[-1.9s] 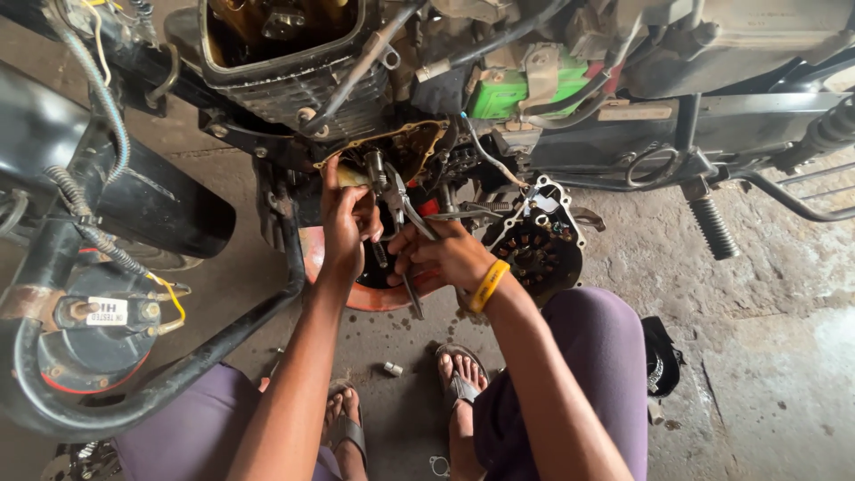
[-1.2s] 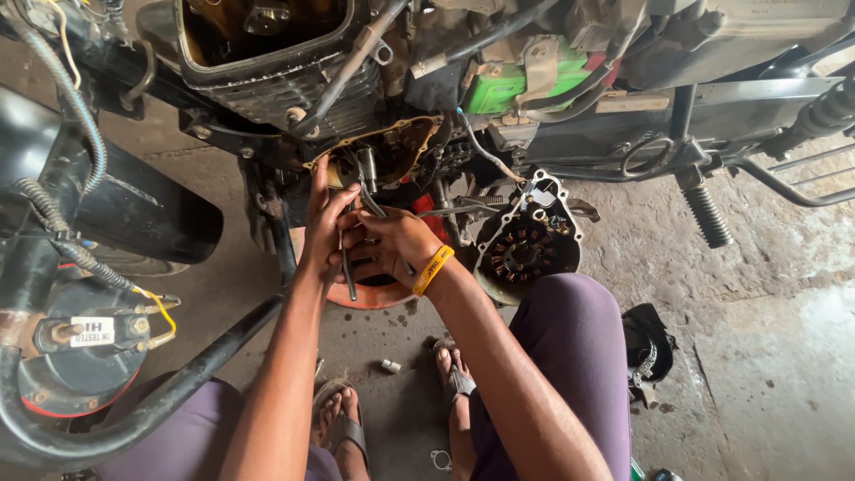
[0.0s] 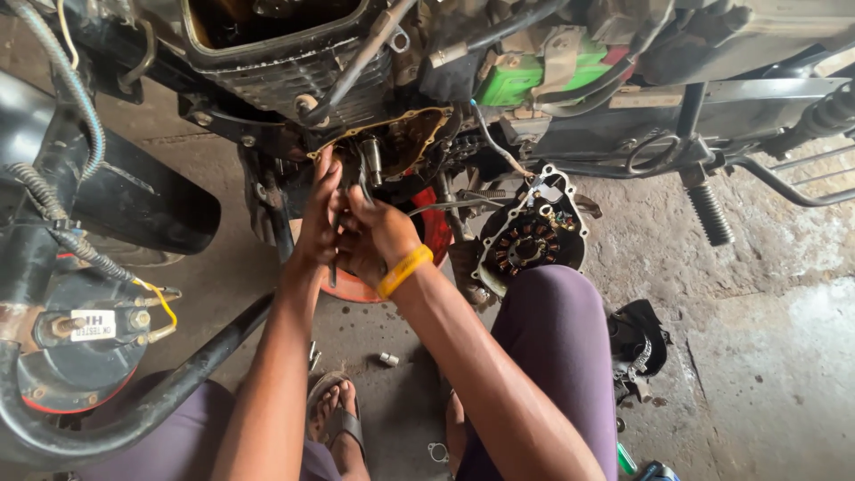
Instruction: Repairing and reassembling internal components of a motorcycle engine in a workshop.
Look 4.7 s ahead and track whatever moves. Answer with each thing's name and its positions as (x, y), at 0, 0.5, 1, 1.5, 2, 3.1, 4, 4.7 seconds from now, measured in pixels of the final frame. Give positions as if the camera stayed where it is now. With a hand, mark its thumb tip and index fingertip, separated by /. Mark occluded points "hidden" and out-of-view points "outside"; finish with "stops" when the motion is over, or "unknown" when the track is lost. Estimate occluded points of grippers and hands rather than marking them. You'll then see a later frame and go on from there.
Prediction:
metal pliers: (353, 203) (357, 207) (361, 204) (362, 205) (351, 243) (367, 207) stops
left hand: (332, 167)/(329, 145) (332, 160)/(330, 135) (331, 159)/(326, 137) (326, 156)/(326, 133) (331, 156)/(331, 134) (334, 156)/(332, 136) (338, 159)/(329, 139) (366, 172)/(341, 132)
right hand: (359, 197)/(340, 213) (366, 203)/(350, 219) (371, 193)/(350, 217) (374, 193)/(359, 217) (344, 234)/(338, 257) (367, 194)/(346, 204) (357, 185)/(354, 222) (354, 195)/(349, 223)

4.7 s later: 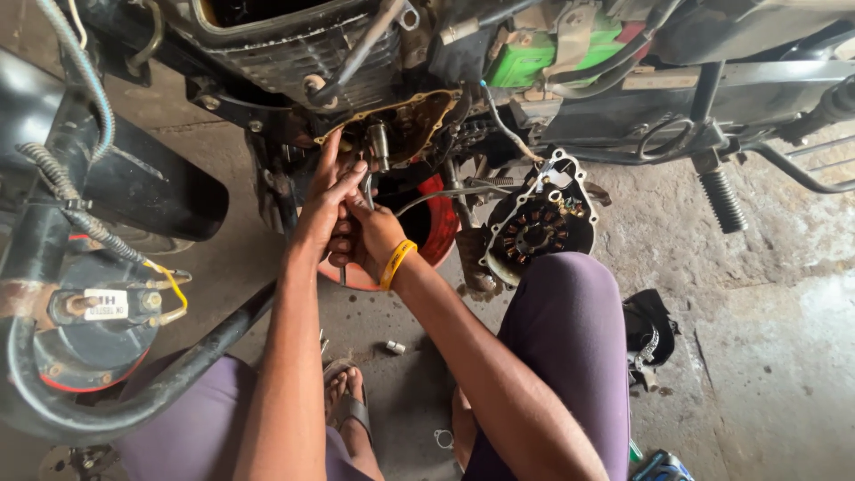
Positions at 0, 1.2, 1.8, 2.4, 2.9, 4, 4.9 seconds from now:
metal pliers: (361, 203) (356, 214) (359, 208) (351, 228) (349, 226) (348, 247) (355, 205)
left hand: (362, 166)/(338, 126) (373, 137)/(398, 102) (372, 130)/(365, 140) (381, 136)/(376, 135) (355, 146)/(348, 134) (367, 174)/(386, 145) (360, 162)/(334, 128)
right hand: (350, 189)/(344, 217) (351, 202)/(341, 217) (351, 191)/(350, 215) (345, 202)/(335, 215) (345, 204)/(337, 219) (349, 200)/(343, 213) (339, 198)/(320, 202)

